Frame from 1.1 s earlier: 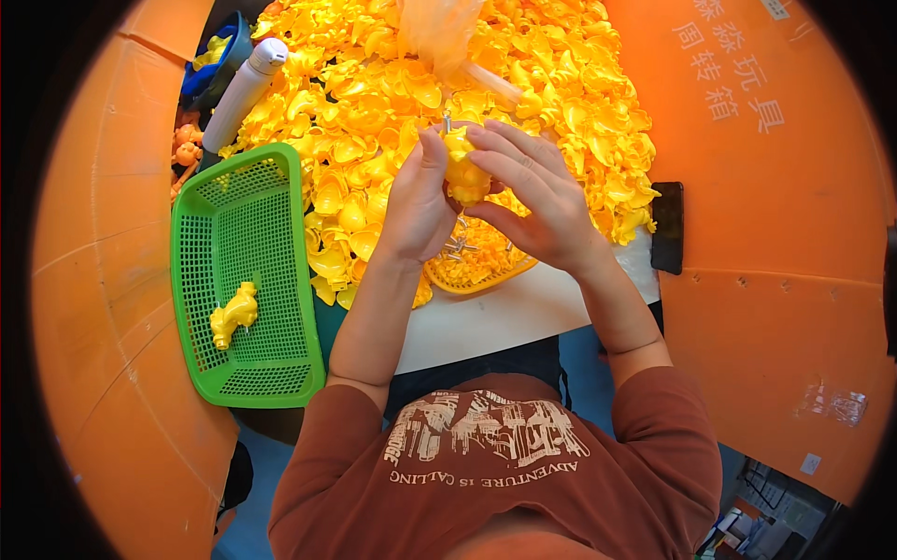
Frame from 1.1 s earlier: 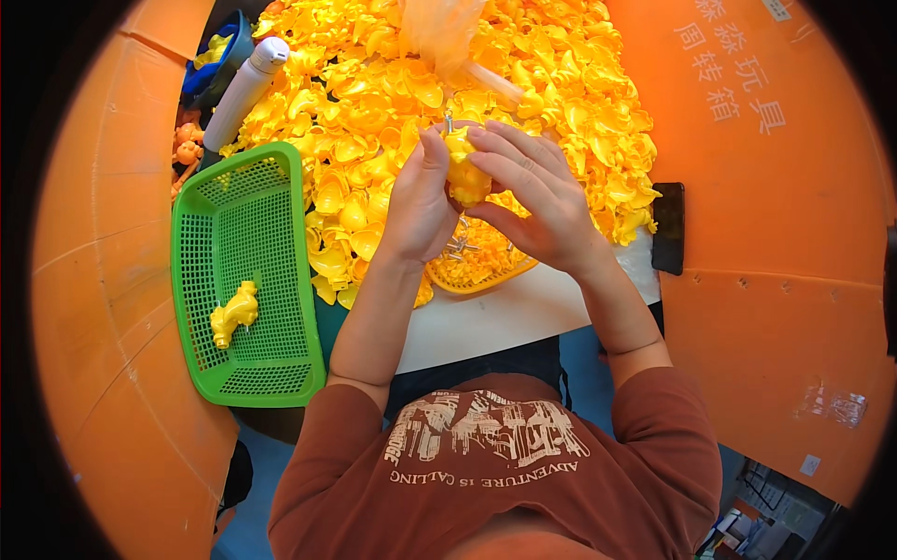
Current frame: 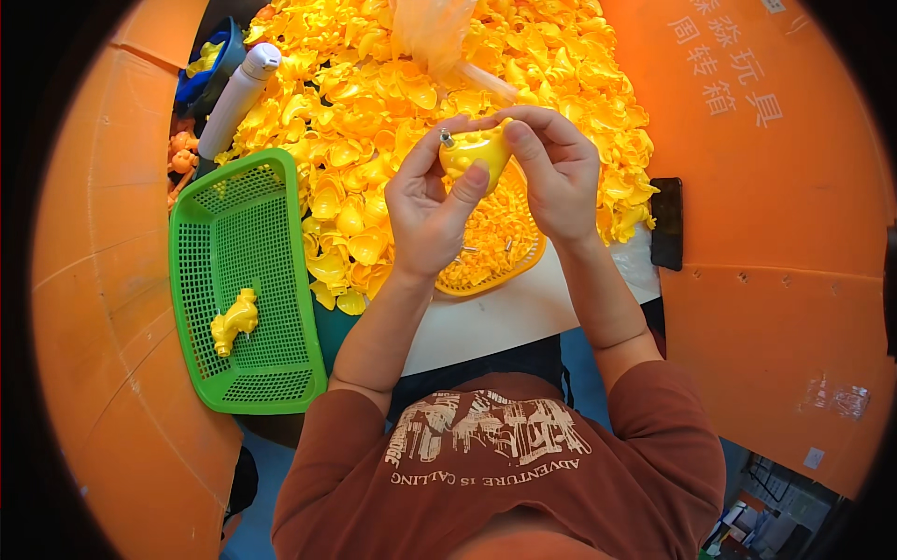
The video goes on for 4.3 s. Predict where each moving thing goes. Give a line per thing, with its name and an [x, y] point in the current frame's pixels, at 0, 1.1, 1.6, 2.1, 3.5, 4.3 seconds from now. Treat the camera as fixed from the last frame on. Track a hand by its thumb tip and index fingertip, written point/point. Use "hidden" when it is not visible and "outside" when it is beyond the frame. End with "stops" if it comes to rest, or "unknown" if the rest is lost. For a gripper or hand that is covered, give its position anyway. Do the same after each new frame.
yellow plastic toy body: [475, 151] [437, 146] [319, 140] [275, 271] stops
yellow plastic toy half-shell: hidden hidden hidden hidden [376, 134] [431, 147]
left hand: [485, 165]/[470, 125] [401, 123]/[420, 115] [352, 145]/[377, 124] [339, 144]/[351, 136] [387, 134]/[362, 124] [446, 146]/[434, 130]
right hand: [502, 138]/[495, 114] [465, 138]/[436, 156] [330, 176]/[338, 152] [345, 147]/[349, 135] [457, 211]/[450, 206] [467, 138]/[467, 133]

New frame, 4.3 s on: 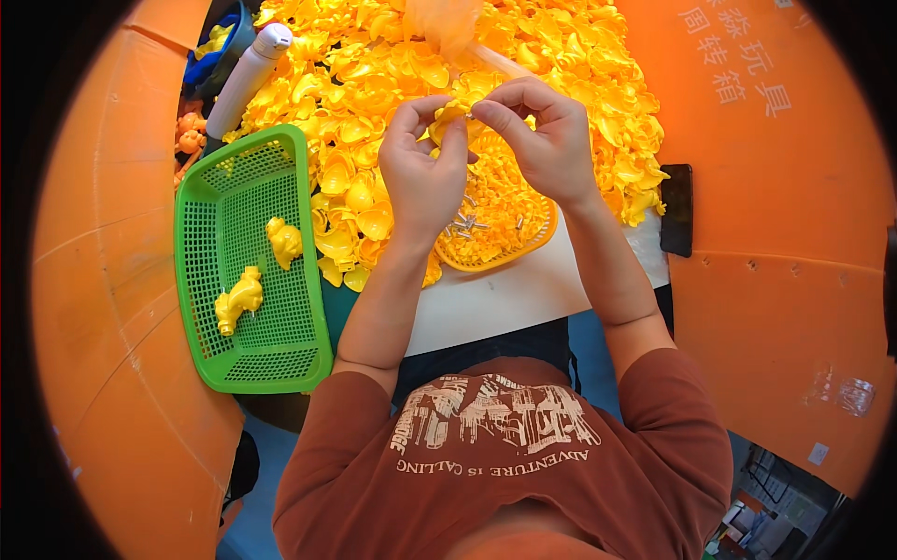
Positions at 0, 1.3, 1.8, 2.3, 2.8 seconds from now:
yellow plastic toy half-shell: [447, 119] [420, 128] [436, 132] [441, 153] [430, 168]
small metal pin: [469, 115] [395, 99] [418, 110] [427, 138] [431, 150]
left hand: [462, 118]/[451, 102] [416, 106]/[408, 101] [440, 122]/[432, 113] [460, 149]/[445, 139] [450, 162]/[445, 149]
right hand: [484, 110]/[484, 106] [478, 172]/[486, 167] [493, 162]/[490, 155] [473, 171]/[472, 152] [460, 158]/[449, 145]

